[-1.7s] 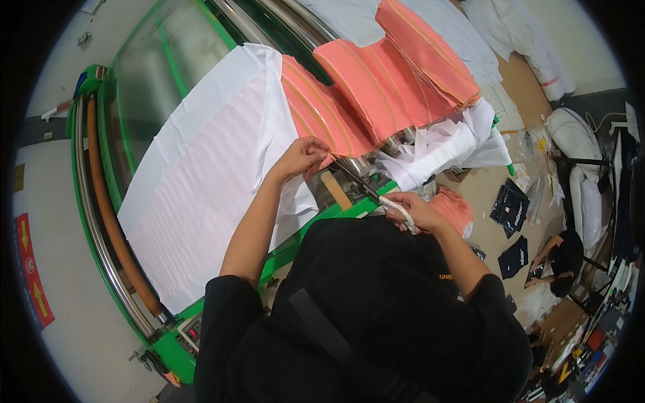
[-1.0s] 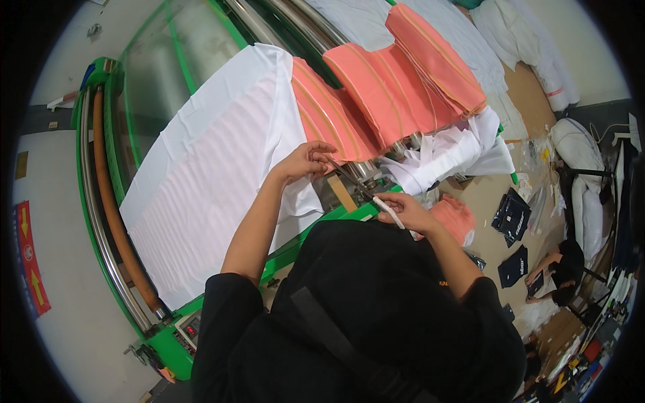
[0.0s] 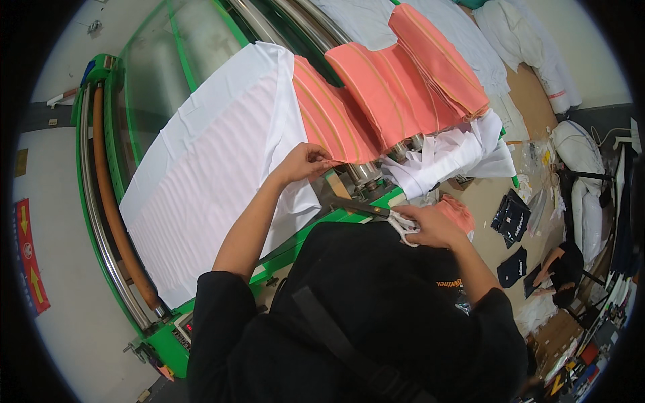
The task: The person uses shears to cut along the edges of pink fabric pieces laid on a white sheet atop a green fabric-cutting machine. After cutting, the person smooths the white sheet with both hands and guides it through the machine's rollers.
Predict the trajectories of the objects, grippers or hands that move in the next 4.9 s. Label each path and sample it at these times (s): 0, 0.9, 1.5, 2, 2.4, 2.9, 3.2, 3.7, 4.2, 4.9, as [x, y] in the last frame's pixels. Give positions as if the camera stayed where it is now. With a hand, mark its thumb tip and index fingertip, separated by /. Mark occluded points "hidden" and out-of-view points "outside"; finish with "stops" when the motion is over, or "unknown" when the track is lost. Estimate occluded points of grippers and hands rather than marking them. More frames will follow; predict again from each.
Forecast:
white-handled shears: [381, 213] [333, 213] [333, 213] [333, 213] [333, 213] [333, 213] [337, 216] [337, 221] [358, 230] [332, 120]
long pink striped fabric strip: [319, 119] [318, 109] [320, 111] [319, 117] [316, 112] [326, 137] [326, 137] [325, 133] [331, 134] [344, 147]
white sheet: [217, 171] [217, 171] [217, 171] [217, 171] [217, 171] [217, 171] [207, 158] [203, 161] [201, 167] [209, 158]
left hand: [328, 165]/[329, 162] [335, 160]/[335, 162] [334, 173]/[344, 160] [336, 190]/[344, 138] [332, 185]/[331, 129] [314, 94]/[314, 79] [275, 84]/[262, 75] [294, 72]/[289, 71] [290, 71]/[288, 69] [306, 90]/[305, 83]
right hand: [406, 241]/[396, 209] [340, 156]/[344, 158] [353, 182]/[358, 186] [395, 200]/[396, 210] [464, 319]/[460, 322] [390, 231]/[390, 221] [361, 227]/[356, 217] [367, 234]/[354, 220] [382, 272]/[372, 231] [350, 176]/[345, 141]

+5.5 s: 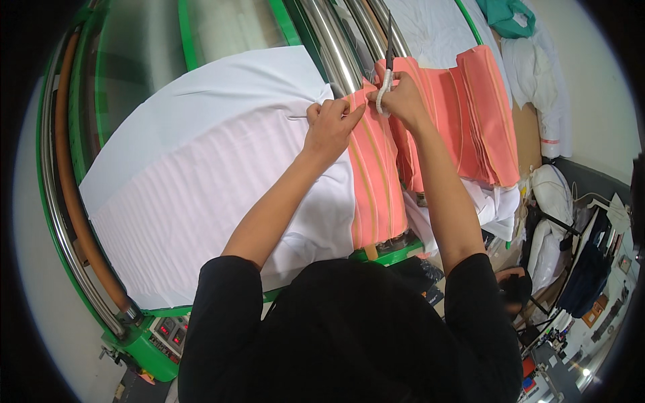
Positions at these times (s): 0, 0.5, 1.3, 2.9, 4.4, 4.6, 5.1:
white-handled shears: [389, 69] [405, 130] [384, 171] [389, 180] [342, 249] stops
white sheet: [227, 176] [225, 180] [218, 184] [219, 185] [215, 190] stops
left hand: [351, 122]/[363, 109] [346, 125]/[355, 100] [343, 120]/[340, 83] [345, 123]/[350, 90] [335, 95]/[312, 67] [332, 93]/[304, 72] [332, 90]/[295, 75]
right hand: [368, 91]/[384, 78] [396, 156]/[400, 139] [384, 198]/[387, 168] [385, 207]/[392, 175] [344, 90]/[343, 85] stops

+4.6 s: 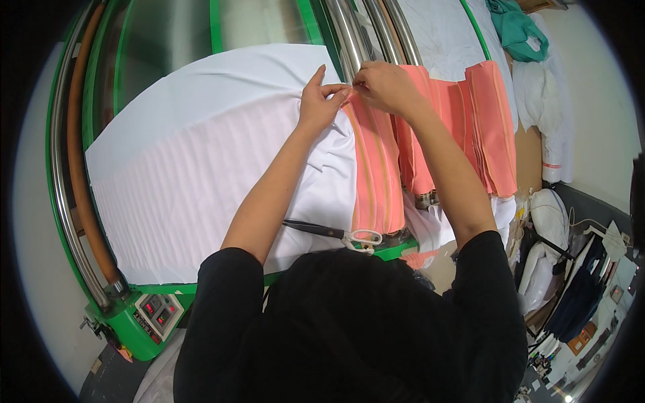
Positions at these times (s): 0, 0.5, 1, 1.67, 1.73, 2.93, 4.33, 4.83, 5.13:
white-handled shears: [337, 234] [337, 234] [337, 234] [337, 234] [337, 234] [337, 234] [381, 139] stops
pink striped fabric piece: [387, 156] [386, 156] [386, 155] [387, 158] [387, 158] [379, 123] [388, 164] stops
long pink striped fabric strip: [365, 173] [364, 174] [365, 174] [365, 177] [365, 177] [363, 190] stops
right hand: [357, 89]/[359, 85] [357, 85]/[359, 83] [360, 86]/[360, 82] [352, 82]/[356, 80] [350, 81]/[354, 80] [363, 159]/[363, 155] [403, 147]/[381, 156] stops

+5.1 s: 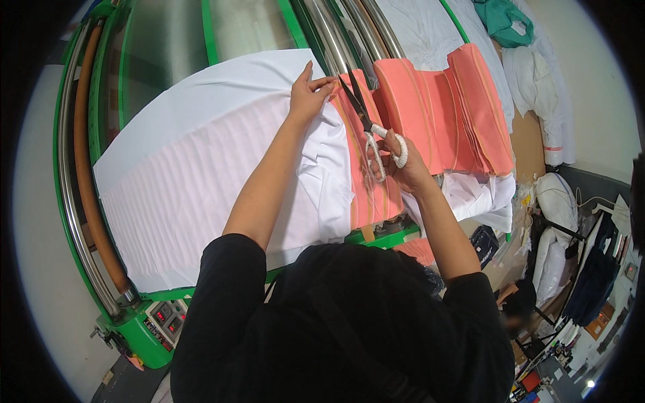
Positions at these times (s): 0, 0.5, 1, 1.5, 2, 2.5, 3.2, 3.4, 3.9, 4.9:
white-handled shears: [367, 123] [366, 121] [360, 106] [346, 227] [338, 219] [372, 177] [360, 151] [320, 196] [310, 204] [310, 204]
pink striped fabric piece: [381, 156] [382, 154] [381, 162] [376, 142] [375, 140] [369, 127] [366, 120] [370, 135] [372, 138] [370, 142]
long pink striped fabric strip: [360, 176] [360, 175] [360, 172] [356, 161] [355, 155] [350, 145] [344, 147] stops
left hand: [332, 85]/[308, 62] [332, 85]/[309, 61] [332, 87]/[309, 61] [331, 82]/[309, 60] [333, 67]/[314, 52] [326, 61]/[318, 51] [323, 50]/[317, 39] [314, 49]/[310, 38] [340, 75]/[319, 50] [343, 75]/[325, 54]
right hand: [389, 128]/[370, 140] [388, 124]/[371, 140] [362, 129]/[361, 113] [369, 250]/[357, 224] [361, 242]/[352, 216] [383, 207]/[382, 176] [370, 186]/[371, 156] [336, 226]/[333, 199] [368, 191]/[379, 179] [416, 231]/[412, 236]

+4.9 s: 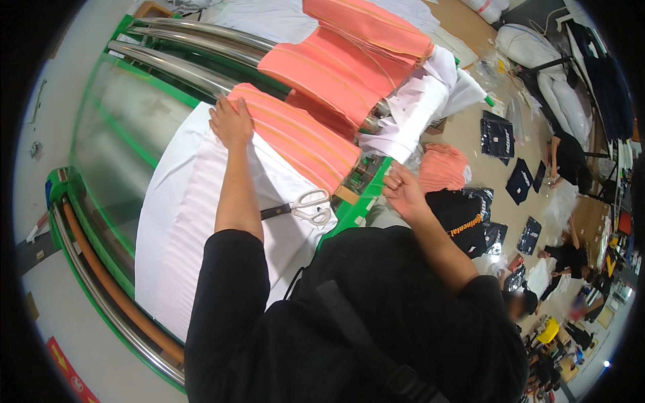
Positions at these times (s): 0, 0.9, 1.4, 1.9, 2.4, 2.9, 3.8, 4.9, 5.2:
pink striped fabric piece: [307, 126] [312, 124] [312, 117] [307, 108] [301, 107] [303, 109] [305, 97] [280, 90] [286, 88]
left hand: [242, 98]/[221, 95] [239, 82]/[235, 92] [237, 84]/[233, 94] [241, 74]/[240, 83] [237, 94]/[241, 96] [241, 97]/[242, 99] [260, 60]/[258, 66] [243, 80]/[243, 85] [239, 77]/[241, 79]
right hand: [396, 164]/[397, 170] [422, 219]/[429, 229] [492, 285]/[492, 289] [444, 244]/[448, 245] [432, 205]/[435, 193] [323, 214]/[318, 205] [244, 95]/[245, 89] [245, 94]/[244, 100] [245, 91]/[245, 99]

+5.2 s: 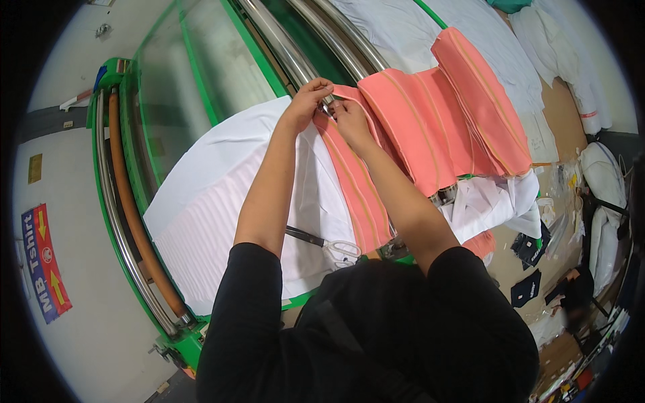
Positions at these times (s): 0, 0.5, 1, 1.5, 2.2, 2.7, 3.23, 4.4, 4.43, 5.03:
white-handled shears: [319, 242] [319, 242] [319, 242] [319, 242] [323, 237] [339, 253] [417, 258] [454, 270] [453, 269] [428, 256]
pink striped fabric piece: [373, 123] [369, 122] [370, 133] [404, 136] [389, 155] [394, 162] [391, 166] [421, 147] [423, 146] [432, 175]
left hand: [332, 87]/[333, 89] [332, 86]/[334, 87] [335, 80]/[336, 86] [368, 53]/[368, 56] [405, 193]/[399, 200] [401, 163]/[398, 168] [401, 174]/[394, 183] [466, 190]/[462, 176] [460, 194]/[458, 174] [369, 143]/[368, 129]
right hand: [332, 103]/[328, 109] [324, 104]/[320, 106] [378, 188]/[384, 175] [413, 167]/[417, 163] [345, 248]/[340, 237] [352, 275]/[345, 249] [411, 284]/[422, 252] [443, 293]/[455, 268] [443, 294]/[454, 269] [431, 292]/[434, 263]

